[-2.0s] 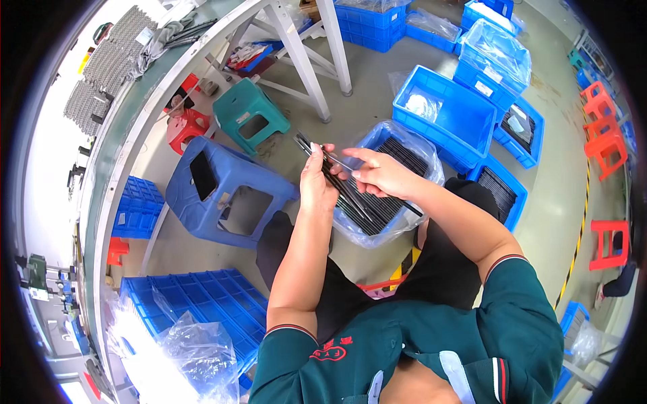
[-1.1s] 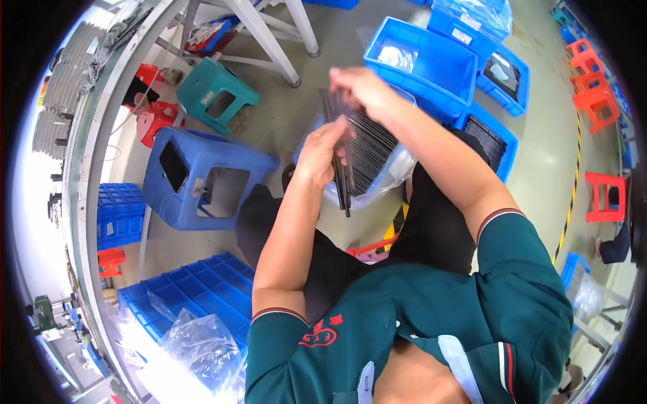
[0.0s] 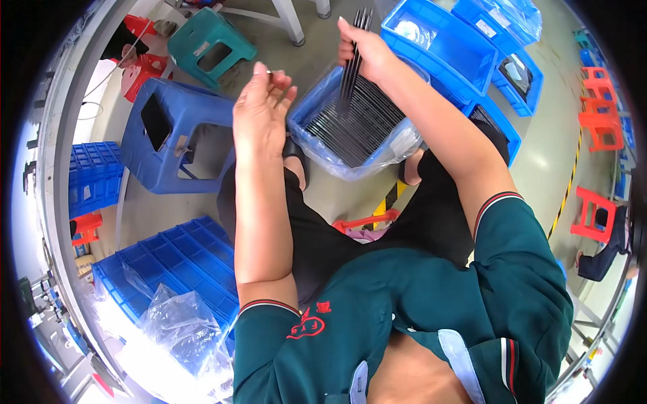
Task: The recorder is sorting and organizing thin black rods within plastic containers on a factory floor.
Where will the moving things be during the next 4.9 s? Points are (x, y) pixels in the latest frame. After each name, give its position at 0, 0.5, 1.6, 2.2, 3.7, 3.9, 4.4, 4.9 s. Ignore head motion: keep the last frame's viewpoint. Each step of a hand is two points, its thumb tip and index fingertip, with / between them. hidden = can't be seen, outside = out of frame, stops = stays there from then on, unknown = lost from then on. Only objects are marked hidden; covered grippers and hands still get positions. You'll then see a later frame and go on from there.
bundle of thin black rods: (353, 63) (334, 134) (332, 143) stops
bundle of thin black rods: hidden hidden hidden hidden (461, 166) (459, 169) (472, 169) (468, 53)
small metal ring gauge: (270, 72) (254, 95) (255, 96) (304, 73) (331, 89) (331, 87) (331, 79) (320, 62)
left hand: (258, 67)/(273, 75) (233, 91)/(263, 102) (233, 92)/(267, 105) (290, 64)/(311, 81) (328, 78)/(332, 94) (329, 77)/(333, 94) (326, 69)/(332, 85) (310, 57)/(326, 70)
right hand: (337, 23)/(352, 41) (324, 117)/(336, 118) (340, 142)/(349, 135) (433, 52)/(435, 47) (466, 166)/(468, 165) (464, 173)/(466, 172) (467, 170)/(468, 179) (462, 68)/(465, 75)

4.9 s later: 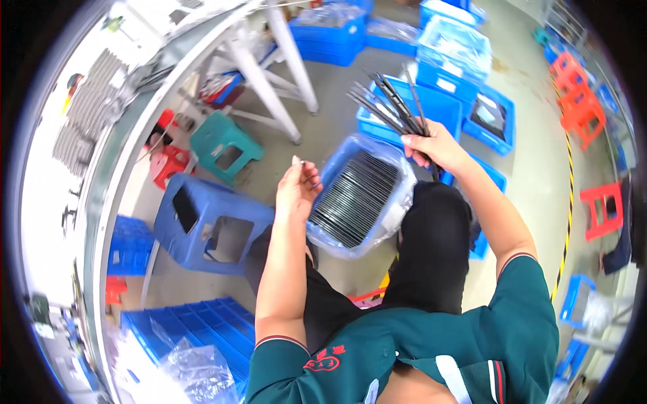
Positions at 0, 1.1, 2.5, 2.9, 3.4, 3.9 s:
bundle of thin black rods: (406, 123) (327, 169) (323, 161) (327, 156) (334, 156) (345, 168)
small metal ring gauge: (302, 163) (282, 163) hidden hidden (306, 156) (330, 188)
left hand: (295, 159)/(308, 168) (276, 160)/(291, 164) (279, 154)/(294, 157) (291, 156)/(311, 159) (269, 160)/(308, 155) (274, 159)/(332, 181)
right hand: (404, 138)/(410, 142) (320, 182)/(328, 184) (311, 172)/(316, 176) (312, 165)/(310, 165) (325, 160)/(324, 174) (345, 185)/(353, 183)

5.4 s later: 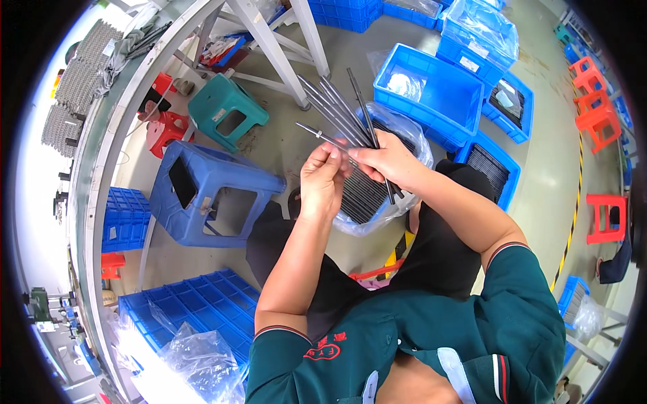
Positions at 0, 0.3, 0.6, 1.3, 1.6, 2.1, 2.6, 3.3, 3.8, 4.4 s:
bundle of thin black rods: (364, 136) (365, 135) (364, 142) (363, 143) (360, 144) (358, 126) (379, 101) (359, 125) (350, 150) (356, 149)
small bunch of thin black rods: hidden hidden hidden hidden hidden (309, 137) (360, 175) (364, 204) (294, 166) (304, 157)
left hand: (337, 147)/(343, 144) (337, 146)/(342, 143) (319, 139)/(322, 139) (296, 132)/(314, 130) (300, 131)/(315, 130) (309, 133)/(324, 139) (362, 145)/(373, 161) (362, 161)/(369, 174) (271, 134)/(286, 139) (290, 131)/(305, 133)
right hand: (353, 153)/(357, 155) (352, 151)/(356, 155) (349, 154)/(354, 157) (348, 156)/(359, 160) (345, 159)/(356, 162) (345, 138)/(350, 141) (359, 109)/(366, 120) (342, 134)/(352, 145) (346, 160)/(346, 158) (345, 157)/(353, 159)

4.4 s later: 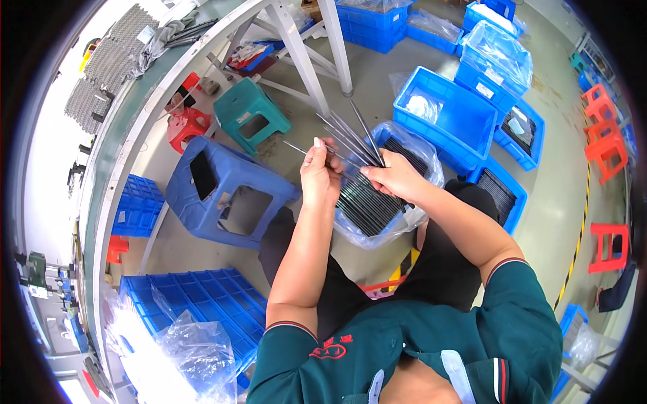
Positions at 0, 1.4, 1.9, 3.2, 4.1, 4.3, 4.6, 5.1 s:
bundle of thin black rods: (374, 162) (450, 96) (377, 145) (378, 158) (400, 117) (449, 95) (388, 134) (379, 146)
small bunch of thin black rods: (326, 165) (366, 219) (374, 215) (336, 167) (378, 198) (371, 202) (368, 194) (342, 177)
left hand: (316, 139)/(329, 143) (368, 170)/(378, 189) (370, 169)/(379, 184) (332, 142)/(345, 147) (385, 166)/(388, 184) (378, 172)/(382, 192) (365, 157)/(379, 171) (329, 146)/(342, 155)
right hand: (364, 169)/(371, 171) (435, 84)/(438, 99) (361, 157)/(369, 162) (367, 165)/(375, 170) (388, 113)/(392, 125) (434, 84)/(437, 97) (377, 135)/(382, 146) (370, 149)/(378, 157)

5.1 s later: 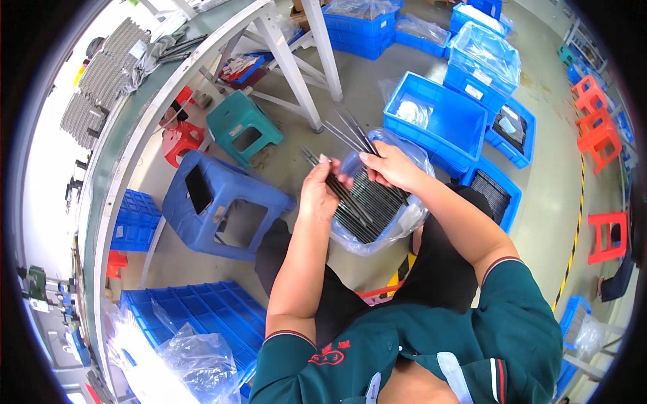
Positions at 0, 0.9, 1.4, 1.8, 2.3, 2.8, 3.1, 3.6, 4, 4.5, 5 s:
bundle of thin black rods: (371, 154) (369, 166) (374, 140) (428, 107) (361, 155) (375, 165) (375, 172) (366, 164) (372, 136) (388, 132) (373, 150)
small bunch of thin black rods: (336, 186) (341, 180) (368, 206) (361, 210) (363, 211) (320, 179) (324, 180) (342, 184) (366, 206) (358, 193) (343, 188)
small metal ring gauge: hidden hidden hidden (368, 184) (367, 175) (309, 154) (314, 154) hidden hidden hidden hidden
left hand: (321, 156)/(334, 164) (338, 152)/(351, 160) (364, 163)/(373, 178) (363, 176)/(373, 191) (359, 169)/(370, 182) (300, 150)/(314, 155) (304, 150)/(320, 152) (333, 154)/(346, 165) (369, 168)/(376, 184) (353, 164)/(368, 177) (331, 156)/(346, 166)
right hand: (362, 156)/(371, 164) (355, 165)/(360, 172) (360, 142)/(364, 152) (413, 93)/(417, 107) (352, 162)/(364, 168) (365, 170)/(374, 173) (361, 176)/(369, 178) (358, 160)/(362, 165) (361, 139)/(366, 146) (376, 125)/(381, 137) (362, 150)/(367, 163)

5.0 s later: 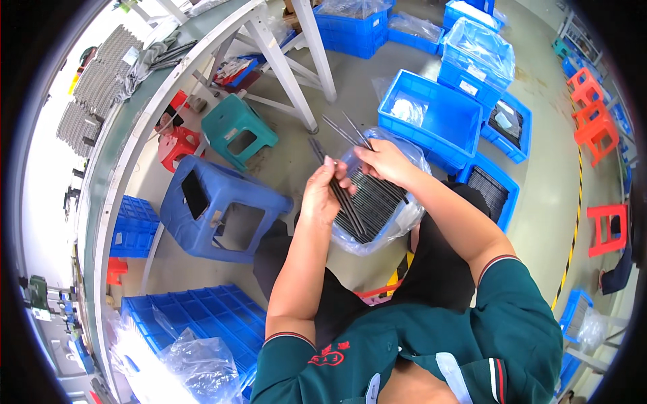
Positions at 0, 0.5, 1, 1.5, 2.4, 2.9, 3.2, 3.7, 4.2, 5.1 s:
bundle of thin black rods: (366, 149) (366, 175) (360, 164) (364, 141) (355, 150) (373, 169) (375, 181) (375, 183) (376, 174) (375, 136)
small bunch of thin black rods: (338, 189) (316, 181) (343, 185) (360, 205) (362, 206) (321, 185) (321, 182) (330, 180) (332, 183) (350, 187)
small metal ring gauge: hidden (304, 155) hidden hidden (361, 173) (310, 157) (304, 154) hidden hidden hidden
left hand: (324, 157)/(339, 167) (292, 153)/(311, 153) (331, 154)/(345, 161) (356, 162)/(365, 175) (351, 167)/(365, 177) (302, 154)/(317, 157) (294, 153)/(312, 153) (315, 153)/(329, 156) (322, 153)/(336, 163) (341, 160)/(355, 174)
right hand: (356, 150)/(361, 163) (353, 181)/(360, 180) (345, 165)/(351, 172) (350, 148)/(353, 156) (347, 155)/(358, 164) (361, 162)/(358, 169) (360, 179)/(352, 181) (355, 176)/(348, 177) (354, 152)/(349, 156) (367, 124)/(373, 139)

